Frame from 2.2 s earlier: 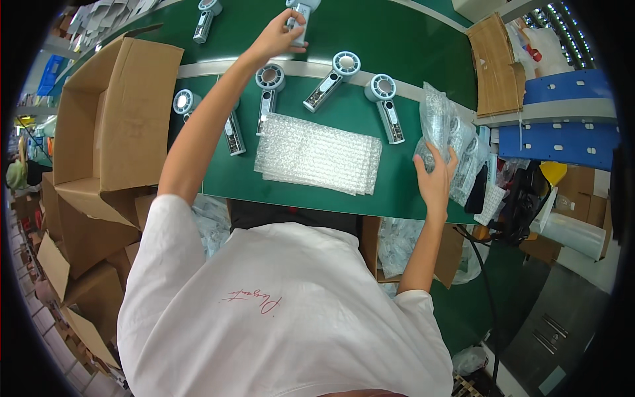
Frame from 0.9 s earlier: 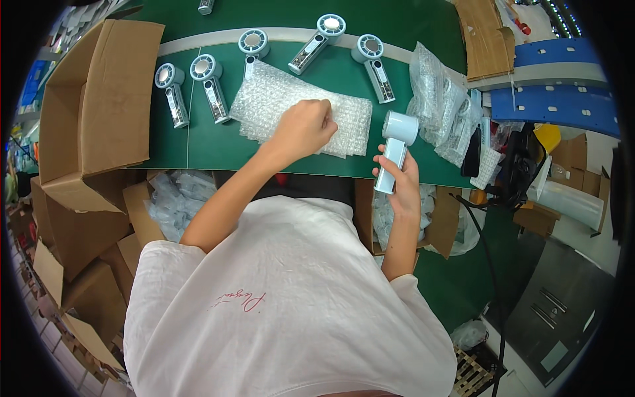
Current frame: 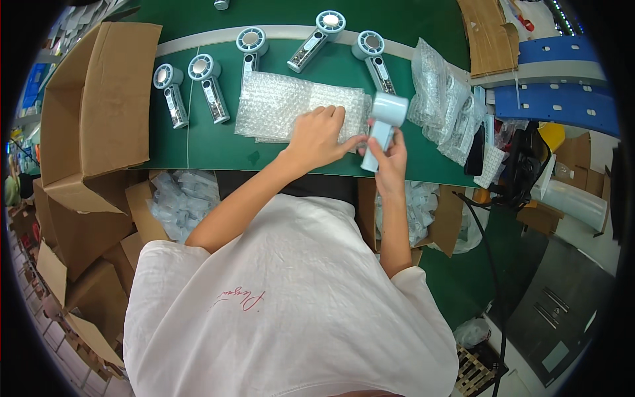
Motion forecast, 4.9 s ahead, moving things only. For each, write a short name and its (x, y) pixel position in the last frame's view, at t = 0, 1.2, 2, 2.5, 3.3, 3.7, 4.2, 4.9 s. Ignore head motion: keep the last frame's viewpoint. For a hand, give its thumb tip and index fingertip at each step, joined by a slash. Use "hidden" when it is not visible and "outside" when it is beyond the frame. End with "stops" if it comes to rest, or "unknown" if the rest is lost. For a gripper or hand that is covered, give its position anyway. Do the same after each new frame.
light blue handheld fan: (383, 127) (387, 131) (349, 122) (469, 99) (468, 102) (471, 112) stops
light blue handheld fan: (221, 3) (221, 3) (221, 3) (221, 3) outside outside (367, 70) (404, 144)
clear bubble wrap bag: (300, 107) (293, 108) (300, 101) (457, 104) (468, 104) (471, 114) stops
clear bubble wrap bag: hidden hidden hidden (311, 105) (311, 105) (311, 105) (311, 105) (298, 106)
left hand: (343, 132)/(339, 122) (336, 117)/(325, 118) (337, 102)/(332, 104) (499, 55)/(486, 57) outside outside (366, 116)/(362, 72) (349, 130)/(343, 121)
right hand: (370, 141)/(378, 122) (379, 147)/(386, 126) (361, 142)/(365, 108) (513, 165)/(500, 122) (449, 119)/(472, 100) (450, 140)/(472, 133) (403, 143)/(429, 109) (391, 169)/(401, 146)

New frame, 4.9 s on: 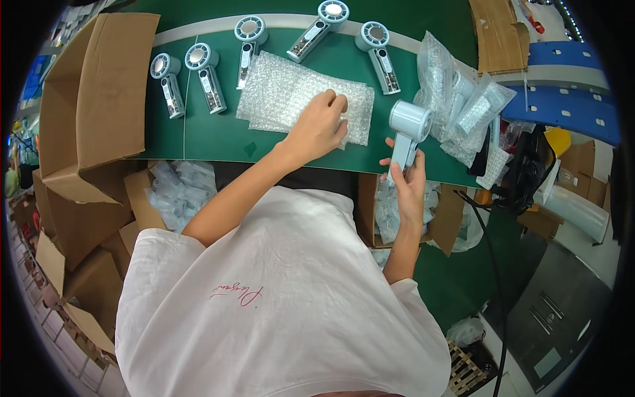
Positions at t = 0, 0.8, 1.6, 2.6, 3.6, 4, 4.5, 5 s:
light blue handheld fan: (406, 139) (410, 127) (403, 127) (348, 137) (432, 143) (422, 87) (427, 84) (427, 84)
light blue handheld fan: (380, 56) (380, 56) (380, 56) (380, 56) (380, 56) (380, 56) (382, 52) (360, 130)
clear bubble wrap bag: (296, 97) (299, 76) (293, 88) (293, 83) (425, 138) (421, 94) (427, 92) (427, 92)
clear bubble wrap bag: hidden hidden hidden hidden (307, 98) (306, 96) (299, 96) (287, 94)
left hand: (349, 123)/(343, 114) (242, 57)/(248, 49) (329, 125)/(328, 121) (326, 103)/(317, 110) (473, 204)/(463, 196) (352, 124)/(344, 117) (333, 121)/(330, 119) (324, 108)/(322, 110)
right hand: (391, 165)/(403, 141) (392, 150)/(404, 130) (390, 151)/(400, 129) (361, 164)/(364, 138) (471, 194)/(461, 152) (409, 120)/(409, 98) (375, 71)/(389, 49) (361, 148)/(372, 124)

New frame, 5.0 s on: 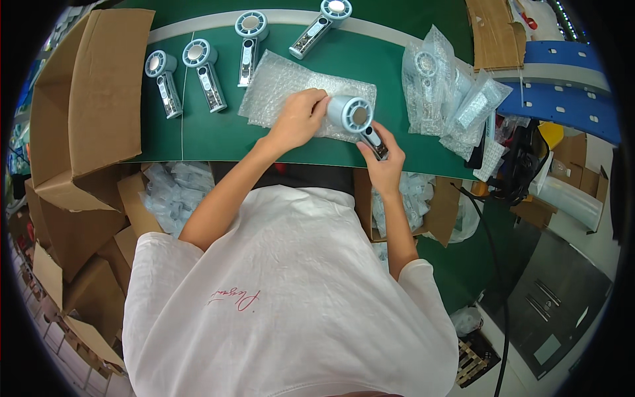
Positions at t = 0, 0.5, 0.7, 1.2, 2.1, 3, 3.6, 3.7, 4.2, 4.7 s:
light blue handheld fan: (361, 126) (385, 110) (404, 127) (412, 123) (467, 109) (400, 61) stops
light blue handheld fan: (321, 26) (321, 26) (321, 26) (321, 26) (321, 26) (346, 19) (403, 138) (399, 135) (362, 109) (411, 98)
clear bubble wrap bag: (290, 91) (335, 79) (380, 72) (406, 78) (444, 93) (398, 64) stops
clear bubble wrap bag: hidden (301, 101) (301, 101) (301, 101) (301, 101) (301, 101) (306, 99) (305, 101) (296, 99) (360, 50)
left hand: (327, 105)/(324, 107) (396, 111)/(394, 111) (412, 109)/(410, 109) (415, 123)/(417, 117) (480, 101)/(468, 98) (337, 48)/(334, 23) (347, 116)/(342, 115) (343, 120)/(339, 117) (321, 87)/(325, 93) (387, 98)/(382, 101)
right hand: (363, 144)/(374, 121) (398, 134)/(403, 104) (414, 137)/(419, 108) (426, 129)/(430, 111) (469, 128)/(429, 100) (380, 103)/(402, 77) (385, 156)/(391, 131) (384, 153)/(395, 132) (360, 134)/(368, 113) (424, 105)/(420, 85)

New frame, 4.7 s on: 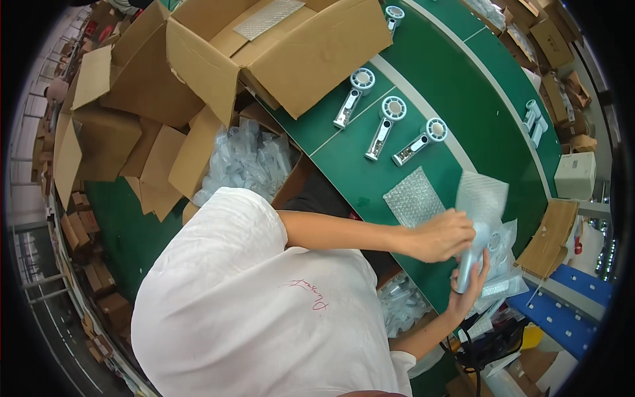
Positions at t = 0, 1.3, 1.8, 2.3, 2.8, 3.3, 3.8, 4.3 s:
light blue handheld fan: (472, 253) (472, 201) (479, 207) stops
light blue handheld fan: (392, 22) (398, 33) (476, 163) (442, 278) (423, 243) (451, 248) (478, 286) (453, 224)
clear bubble wrap bag: (415, 200) (415, 200) (415, 200) (411, 200) (400, 200) (457, 206) (471, 285) (449, 226)
left hand: (465, 244)/(461, 243) (411, 53)/(413, 26) (453, 183)/(473, 161) (425, 233)/(429, 229) (412, 217)/(411, 216) (438, 247)/(436, 247) (487, 275)/(479, 273) outside
right hand: (477, 263)/(483, 249) (453, 226)/(461, 215) (451, 231)/(471, 223) (423, 281)/(435, 270) (413, 259)/(429, 248) (447, 260)/(457, 245) (476, 300)/(483, 284) (431, 238)/(443, 220)

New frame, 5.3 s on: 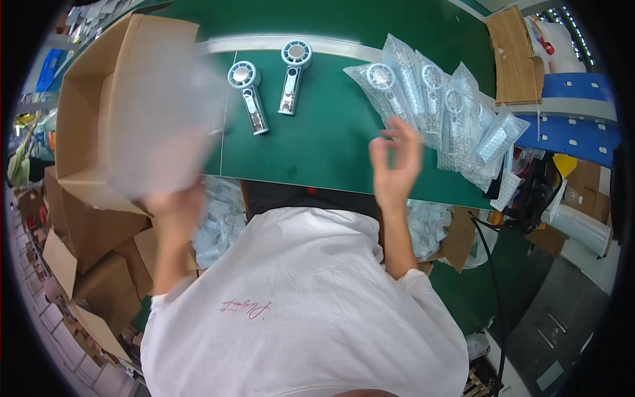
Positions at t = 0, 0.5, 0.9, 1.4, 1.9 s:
light blue handheld fan: (293, 74) (293, 74) (293, 74) (307, 72) (387, 160)
clear bubble wrap bag: (167, 124) (300, 153) (306, 146) (315, 138) (316, 132)
left hand: (179, 163)/(178, 144) (333, 184)/(340, 166) (332, 173)/(326, 162) (352, 182)/(348, 170) (335, 169)/(335, 165)
right hand: (384, 144)/(393, 120) (352, 162)/(356, 147) (336, 114)/(344, 94) (307, 78)/(329, 50) (386, 181)/(406, 141)

